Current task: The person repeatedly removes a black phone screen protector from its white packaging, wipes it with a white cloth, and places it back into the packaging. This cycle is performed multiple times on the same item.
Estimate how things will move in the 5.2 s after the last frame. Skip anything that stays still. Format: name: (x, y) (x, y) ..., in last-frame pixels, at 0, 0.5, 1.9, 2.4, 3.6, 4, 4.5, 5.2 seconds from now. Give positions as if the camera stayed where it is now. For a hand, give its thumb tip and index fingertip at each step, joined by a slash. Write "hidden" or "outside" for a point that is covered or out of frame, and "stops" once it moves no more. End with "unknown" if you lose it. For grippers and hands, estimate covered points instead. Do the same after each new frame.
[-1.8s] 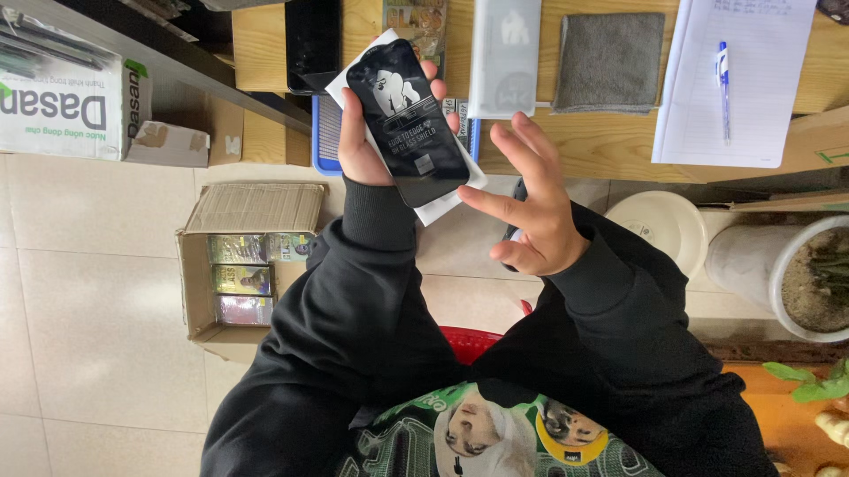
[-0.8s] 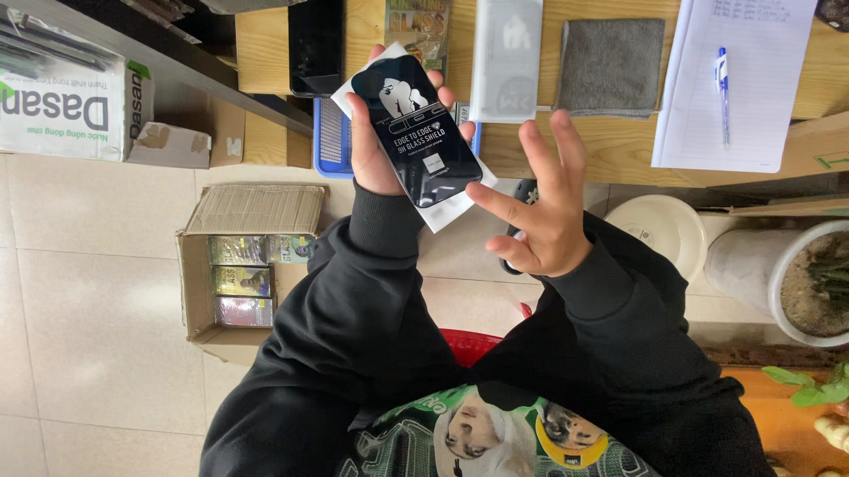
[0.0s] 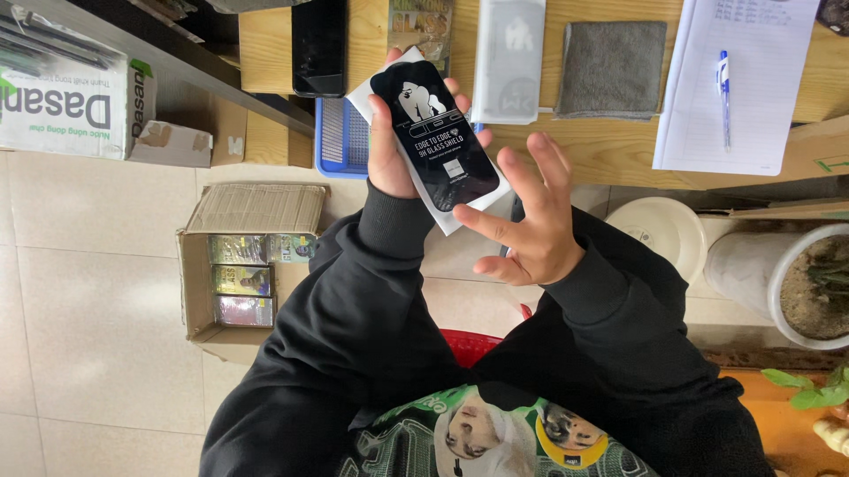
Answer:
black screen protector with gorilla print: (435, 133) (445, 139) (509, 164) (556, 176) stops
white translucent packaging sleeve: (424, 140) (413, 142) (493, 154) (476, 145) (478, 135) stops
left hand: (375, 106)/(398, 65) (406, 110)/(418, 59) (529, 189)/(517, 100) (503, 165)/(486, 94) (506, 154)/(489, 109) (510, 151)/(493, 111) stops
right hand: (487, 281)/(456, 218) (484, 286)/(446, 230) (548, 173)/(556, 104) (617, 125)/(574, 91) (623, 127)/(565, 97) (623, 128)/(561, 96) (621, 125)/(562, 95) (621, 136)/(561, 102)

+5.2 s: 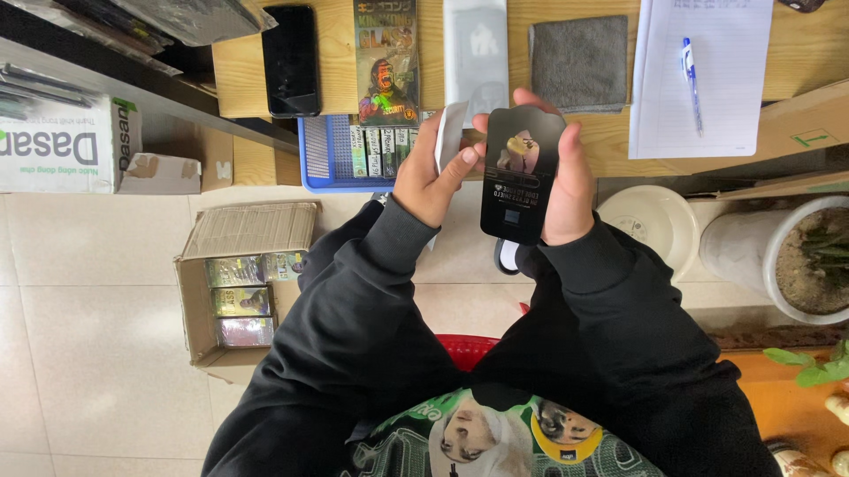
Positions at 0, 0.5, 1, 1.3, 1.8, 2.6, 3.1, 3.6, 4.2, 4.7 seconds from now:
black screen protector with gorilla print: (521, 175) (520, 176) (519, 176) (519, 175) (518, 173) (522, 174) (514, 167) (487, 155) (461, 157) (458, 161)
white translucent packaging sleeve: (450, 143) (449, 143) (449, 144) (449, 144) (451, 144) (455, 143) (465, 149) (454, 168) (425, 190) (425, 192)
left hand: (471, 154)/(462, 117) (474, 152)/(457, 113) (473, 150)/(460, 114) (470, 147)/(457, 113) (474, 148)/(462, 114) (471, 155)/(467, 120) (494, 176)/(469, 114) (472, 182)/(498, 130) (421, 157)/(483, 155) (414, 150)/(487, 152)
right hand: (576, 132)/(520, 103) (577, 137)/(519, 104) (573, 139)/(515, 107) (573, 131)/(514, 103) (574, 122)/(515, 96) (578, 130)/(519, 99) (559, 146)/(527, 96) (546, 140)/(529, 90) (514, 158)/(491, 146) (512, 162)/(491, 165)

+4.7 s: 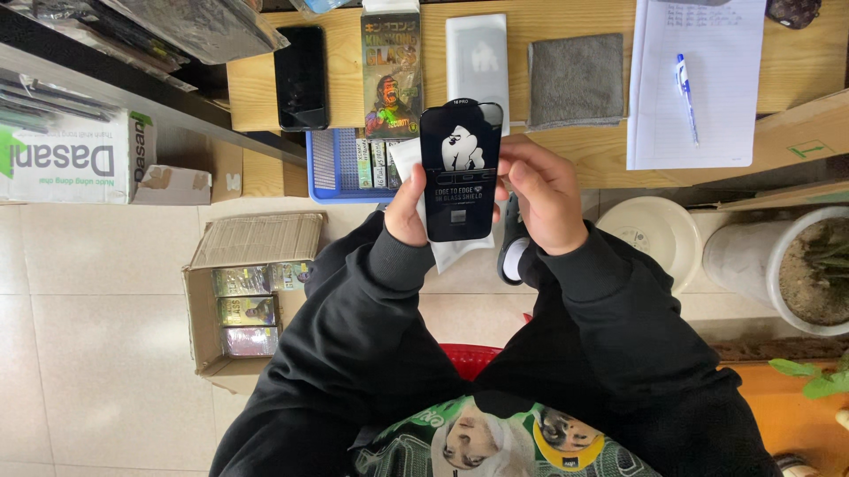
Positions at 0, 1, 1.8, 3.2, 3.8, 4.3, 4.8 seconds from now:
black screen protector with gorilla print: (460, 171) (460, 170) (456, 165) hidden (593, 132) (597, 148) (538, 185)
white translucent packaging sleeve: (428, 201) (428, 202) (424, 199) (483, 165) (470, 157) stops
left hand: (419, 161)/(488, 163) (420, 173)/(481, 166) (418, 157)/(483, 151) (493, 187)/(503, 134) (472, 171)/(469, 156) (453, 174)/(475, 155) (469, 169)/(482, 160)
right hand: (512, 172)/(492, 175) (512, 174)/(493, 180) (507, 164)/(489, 171) (491, 181)/(533, 101) (672, 121)/(665, 63) (679, 133)/(641, 81) (576, 176)/(563, 114)

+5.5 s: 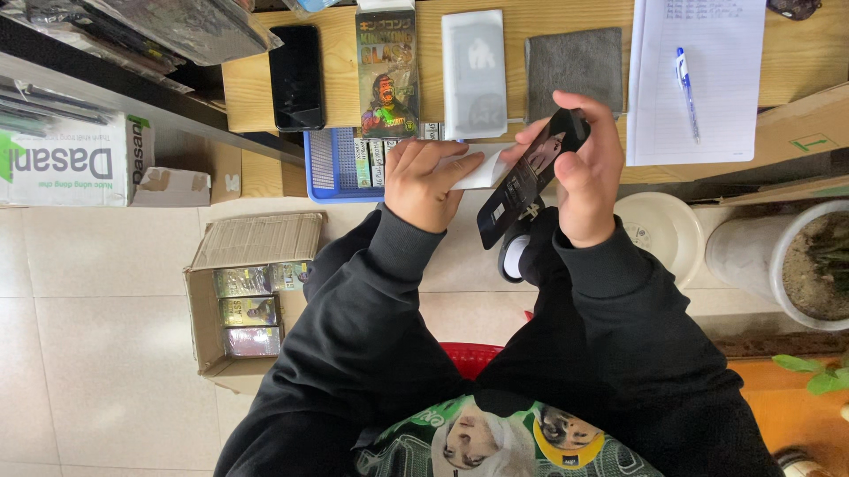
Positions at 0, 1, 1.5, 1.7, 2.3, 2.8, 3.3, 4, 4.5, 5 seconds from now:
black screen protector with gorilla print: (532, 178) (545, 169) (588, 134) (581, 132) (564, 132) (550, 140) (509, 143) (496, 141) hidden hidden
white translucent packaging sleeve: (475, 166) (475, 173) (471, 175) (468, 176) (478, 174) (485, 174) (480, 197) (468, 211) (471, 198) (470, 201)
left hand: (471, 173)/(480, 166) (481, 181)/(481, 167) (475, 175)/(477, 171) (475, 175)/(477, 174) (477, 178)/(483, 168) (485, 182)/(491, 171) (486, 178)/(443, 202) (460, 162)/(457, 157) (446, 151)/(443, 151) (477, 172)/(464, 163)
right hand: (566, 166)/(562, 104) (592, 137)/(570, 97) (665, 110)/(628, 81) (657, 107)/(622, 85) (621, 107)/(620, 93) (581, 126)/(617, 91) (512, 155)/(539, 97) (496, 185)/(514, 102) (485, 183)/(483, 145) (491, 179)/(493, 156)

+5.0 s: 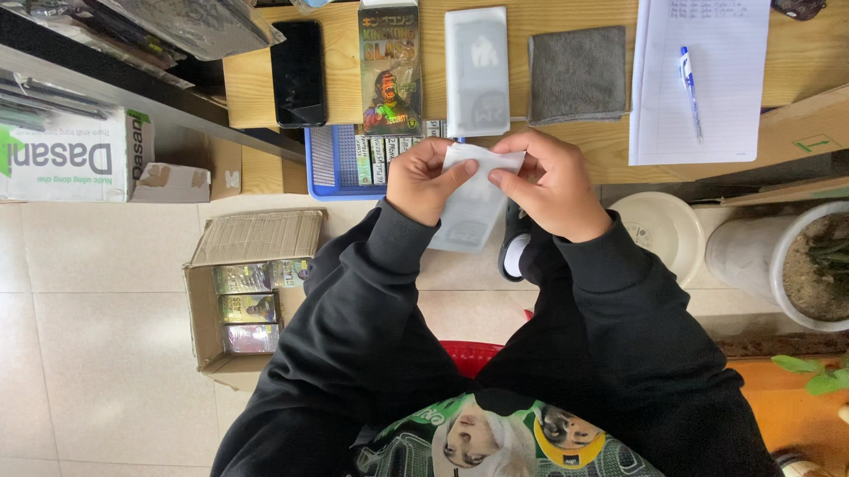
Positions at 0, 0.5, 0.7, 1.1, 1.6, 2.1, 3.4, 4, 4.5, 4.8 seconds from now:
white translucent packaging sleeve: (472, 199) (472, 199) (471, 199) (471, 195) (436, 170) (470, 137) (487, 203) (436, 171) (445, 104) (388, 73)
left hand: (480, 170)/(467, 160) (483, 170)/(472, 157) (484, 168)/(472, 153) (485, 170)/(471, 155) (367, 121)/(380, 117) (451, 140)/(446, 154) (479, 169)/(463, 198) (390, 120)/(408, 137) (425, 120)/(408, 96) (373, 94)/(377, 85)
right hand: (494, 177)/(496, 153) (489, 177)/(492, 164) (490, 180)/(491, 168) (503, 160)/(506, 143) (453, 211)/(453, 219) (445, 214)/(449, 230) (494, 156)/(496, 174) (464, 184)/(465, 202) (468, 167)/(464, 192) (465, 179)/(469, 201)

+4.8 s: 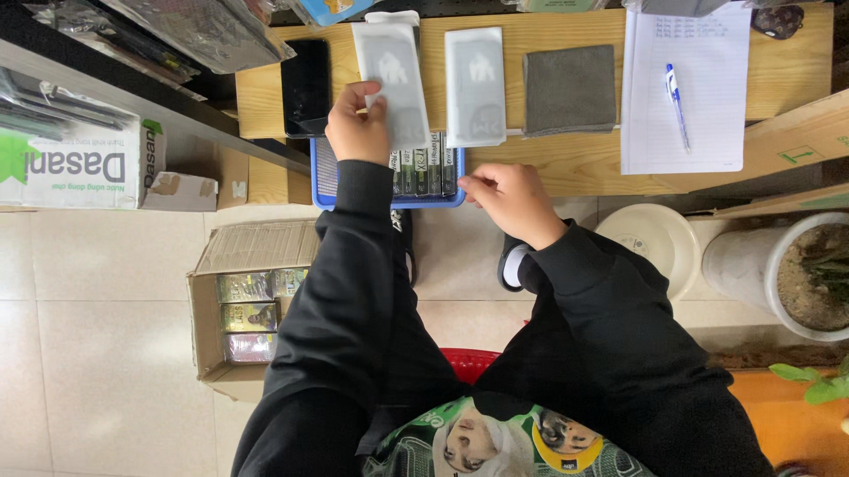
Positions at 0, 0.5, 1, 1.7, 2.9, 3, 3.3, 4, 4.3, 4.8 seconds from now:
white translucent packaging sleeve: (475, 86) (475, 86) (479, 85) (480, 94) (403, 200) (401, 204) (406, 200) (547, 254) (545, 264) (539, 260)
black screen protector with gorilla print: hidden hidden hidden hidden hidden (441, 138) (438, 133) (547, 215) (581, 195) (590, 191)
left hand: (377, 107)/(381, 98) (392, 125)/(381, 102) (413, 122)/(402, 103) (434, 130)/(425, 110) (411, 187)/(489, 199) (414, 186)/(489, 202) (411, 186)/(491, 205) (493, 245)/(557, 294) (508, 267)/(557, 309) (500, 249)/(567, 281)
right hand: (464, 186)/(468, 207) (458, 206)/(454, 200) (481, 128)/(511, 129) (497, 137)/(496, 150) (430, 232)/(438, 244) (436, 240)/(442, 250) (448, 247)/(450, 245) (602, 233)/(541, 167) (663, 175)/(617, 126) (681, 153)/(641, 119)

